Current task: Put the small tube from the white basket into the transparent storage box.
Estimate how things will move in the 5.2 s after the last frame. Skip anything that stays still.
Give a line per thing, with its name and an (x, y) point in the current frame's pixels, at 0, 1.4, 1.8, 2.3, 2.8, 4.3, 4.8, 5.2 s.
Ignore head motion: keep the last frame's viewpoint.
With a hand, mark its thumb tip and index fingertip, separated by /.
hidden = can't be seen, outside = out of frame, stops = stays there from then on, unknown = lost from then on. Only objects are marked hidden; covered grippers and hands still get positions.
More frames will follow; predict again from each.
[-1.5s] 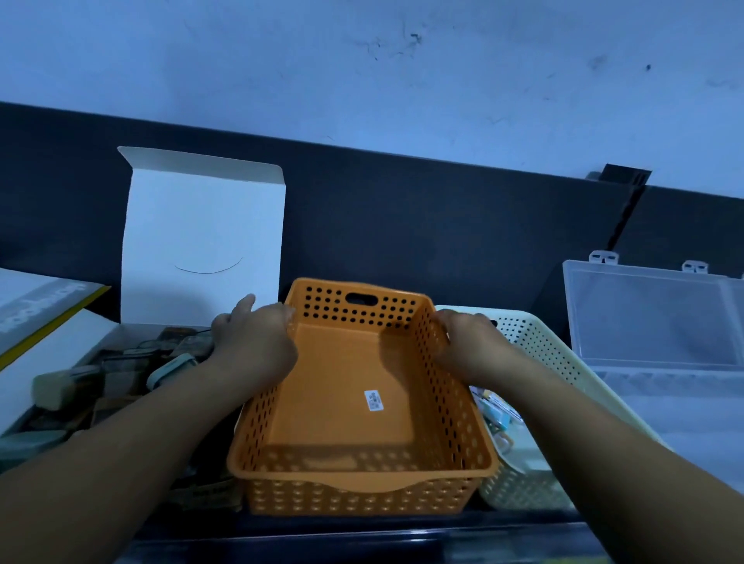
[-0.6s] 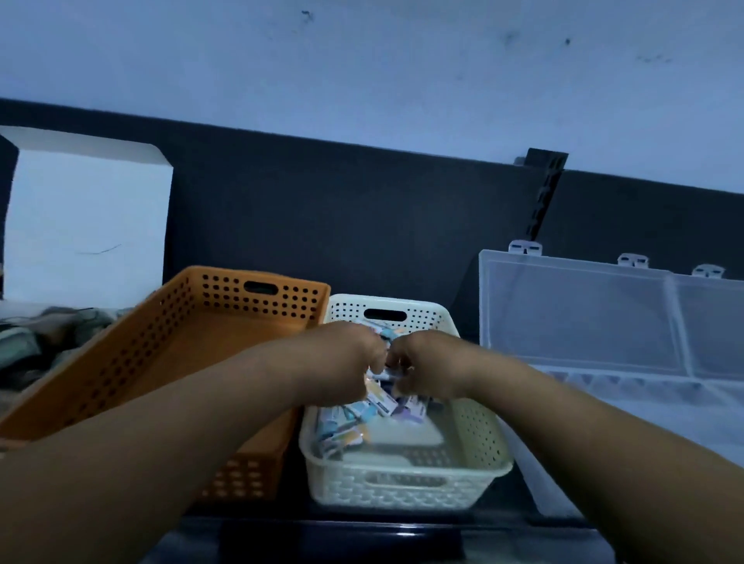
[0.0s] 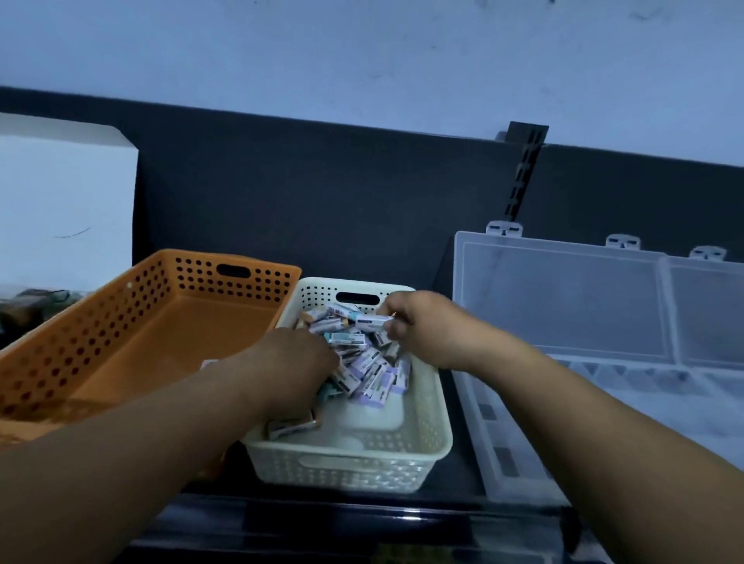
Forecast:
small purple-capped tube: (372, 321) (505, 360) (503, 361) hidden hidden (505, 363) stops
small orange-capped tube: hidden hidden hidden hidden hidden (542, 335) (530, 368) (529, 367)
small purple-capped tube: hidden hidden hidden hidden hidden (580, 335) (562, 367) (562, 368)
left hand: (320, 382)/(330, 372) (475, 342)/(485, 341) (479, 348)/(484, 329) (355, 334)/(355, 316) (336, 374)/(344, 357) (540, 315)/(558, 318) (539, 345)/(543, 347) (528, 336)/(523, 296)
right hand: (385, 319)/(381, 327) (509, 347)/(514, 353) (507, 351)/(505, 340) (400, 345)/(380, 319) (381, 378)/(351, 363) (587, 328)/(592, 325) (569, 359)/(568, 357) (556, 333)/(545, 303)

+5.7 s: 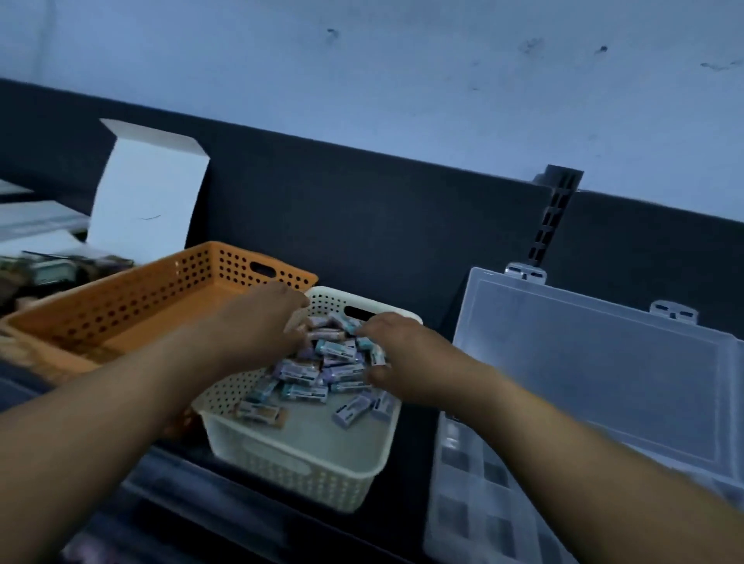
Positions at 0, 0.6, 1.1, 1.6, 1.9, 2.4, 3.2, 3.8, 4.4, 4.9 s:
small purple-capped tube: hidden hidden (380, 342) (581, 375) (647, 431) (606, 455) (604, 452) stops
small teal-capped tube: hidden hidden (393, 320) (640, 385) (680, 444) (654, 468) stops
small teal-capped tube: hidden hidden hidden hidden hidden hidden hidden hidden (330, 352) (565, 360)
left hand: (316, 331)/(316, 291) (299, 356)/(301, 319) (383, 327)/(382, 330) (568, 357)/(584, 364) (636, 409)/(651, 414) (612, 434)/(615, 434) (395, 335)/(386, 277) (306, 350)/(307, 309) (319, 310)/(329, 303) (478, 317)/(488, 321)
right hand: (360, 369)/(352, 324) (339, 368)/(340, 360) (377, 333)/(376, 325) (633, 373)/(634, 378) (677, 436)/(691, 433) (652, 462)/(664, 460) (437, 365)/(438, 303) (306, 398)/(304, 365) (333, 367)/(344, 354) (548, 370)/(537, 342)

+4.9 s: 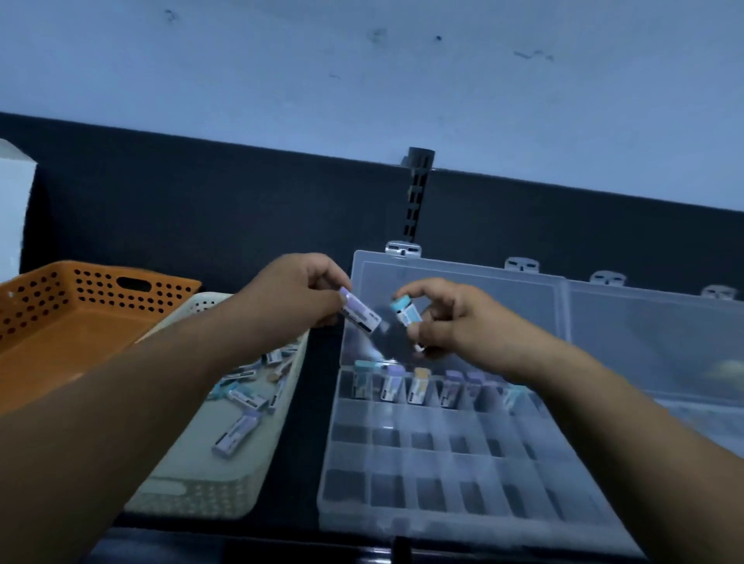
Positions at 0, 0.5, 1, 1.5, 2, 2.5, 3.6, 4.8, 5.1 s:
small purple-capped tube: (360, 310) (553, 362) (544, 392) (535, 395) stops
small teal-capped tube: (410, 321) (598, 372) (581, 399) (572, 401) stops
small purple-capped tube: hidden hidden hidden hidden hidden hidden (212, 334) (390, 417) (386, 414)
left hand: (340, 297)/(349, 298) (537, 343)/(552, 347) (543, 376)/(549, 380) (510, 359)/(505, 323) (285, 321)/(271, 262) (177, 364)/(166, 302) (198, 322)/(194, 301) (354, 391)/(358, 397) (358, 393)/(363, 376)
right hand: (408, 332)/(392, 309) (590, 365)/(590, 353) (571, 393)/(584, 390) (538, 361)/(529, 335) (328, 340)/(325, 281) (219, 380)/(219, 349) (230, 354)/(228, 340) (392, 399)/(385, 403) (381, 412)/(380, 393)

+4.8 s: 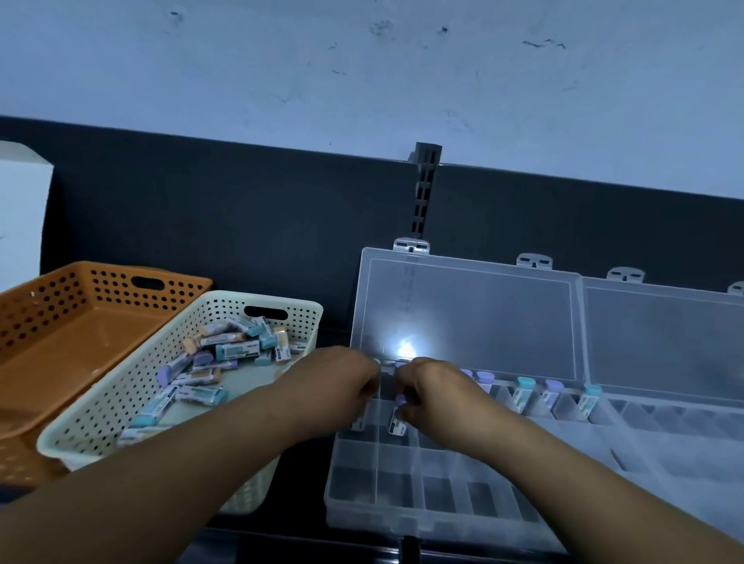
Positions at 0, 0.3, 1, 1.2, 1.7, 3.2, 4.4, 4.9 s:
small orange-capped tube: hidden hidden hidden hidden hidden (444, 351) (436, 423) (436, 423)
small teal-capped tube: hidden hidden hidden hidden hidden (487, 385) (468, 424) (468, 424)
small teal-capped tube: hidden hidden hidden hidden hidden (518, 372) (536, 383) (563, 379)
left hand: (364, 390)/(368, 396) (367, 391)/(372, 375) (182, 359)/(180, 308) (179, 363)/(180, 327) (178, 339)/(184, 291) (447, 353)/(455, 337) (465, 382)/(467, 352) (526, 386)/(516, 381)
right hand: (402, 398)/(394, 402) (391, 411)/(390, 392) (221, 358)/(221, 319) (220, 361)/(209, 328) (220, 346)/(213, 331) (479, 375)/(472, 367) (522, 390)/(499, 333) (547, 379)/(552, 362)

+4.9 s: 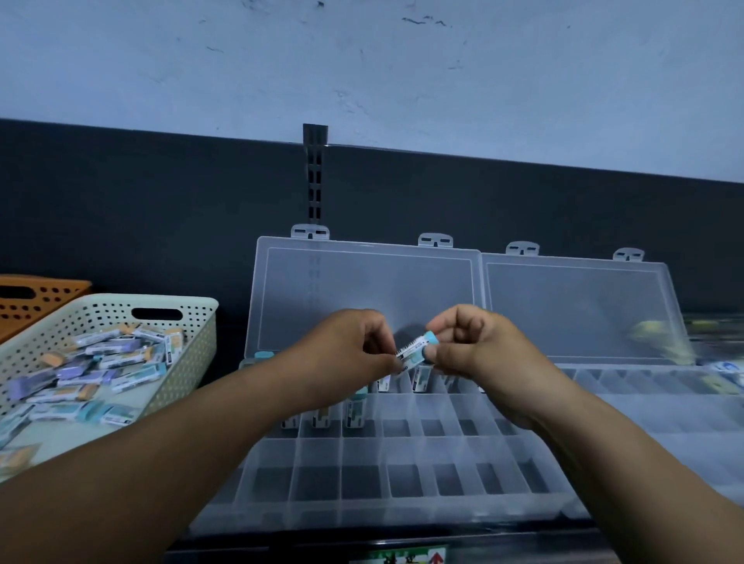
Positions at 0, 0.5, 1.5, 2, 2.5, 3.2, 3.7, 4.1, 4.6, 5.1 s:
small teal-capped tube: (415, 350) (393, 408) hidden hidden hidden hidden (396, 411) stops
small teal-capped tube: hidden hidden hidden hidden hidden (88, 356) (273, 318) (376, 343) (437, 392) (428, 407)
small purple-capped tube: hidden hidden hidden hidden hidden (105, 316) (333, 315) (433, 342) (471, 391) (465, 404)
small purple-capped tube: hidden hidden hidden hidden hidden hidden (366, 327) (461, 360) (504, 405) (494, 414)
left hand: (404, 362)/(393, 358) (336, 355)/(334, 328) (3, 375)/(15, 332) (10, 373)/(17, 335) (7, 378)/(16, 338) (102, 327)/(101, 313) (291, 322)/(273, 315) (382, 338)/(381, 325) (444, 378)/(452, 370) (438, 397)/(441, 375)
right hand: (424, 353)/(426, 335) (397, 396)/(393, 394) (41, 397)/(52, 351) (47, 416)/(56, 355) (72, 411)/(50, 381) (96, 347)/(86, 303) (354, 306)/(338, 308) (445, 340)/(439, 343) (474, 381)/(473, 380) (464, 389)/(460, 391)

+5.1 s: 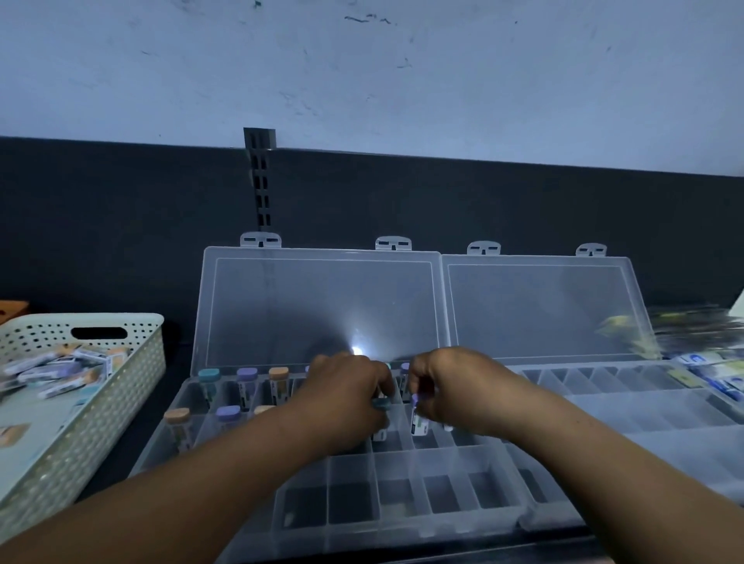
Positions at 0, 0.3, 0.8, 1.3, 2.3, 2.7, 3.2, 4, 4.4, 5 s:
small purple-capped tube: (448, 424) (454, 423) (466, 402) (455, 417) stops
small orange-capped tube: hidden hidden hidden hidden hidden hidden hidden (57, 331) (130, 360) (143, 475)
small purple-capped tube: hidden hidden hidden hidden hidden hidden (5, 374) (82, 342) (183, 360) (195, 474)
left hand: (392, 408)/(397, 385) (399, 417)/(401, 378) (418, 400)/(410, 370) (352, 384)/(349, 341) outside outside outside (54, 346)/(68, 344) (127, 365)/(140, 338) (161, 463)/(172, 458)
right hand: (418, 399)/(413, 401) (419, 406)/(423, 384) (468, 392)/(448, 391) (434, 386)/(421, 357) (12, 400)/(29, 347) (46, 395)/(27, 351) (20, 383)/(9, 376) (90, 342)/(68, 332) (185, 344)/(183, 333) (186, 459)/(186, 447)

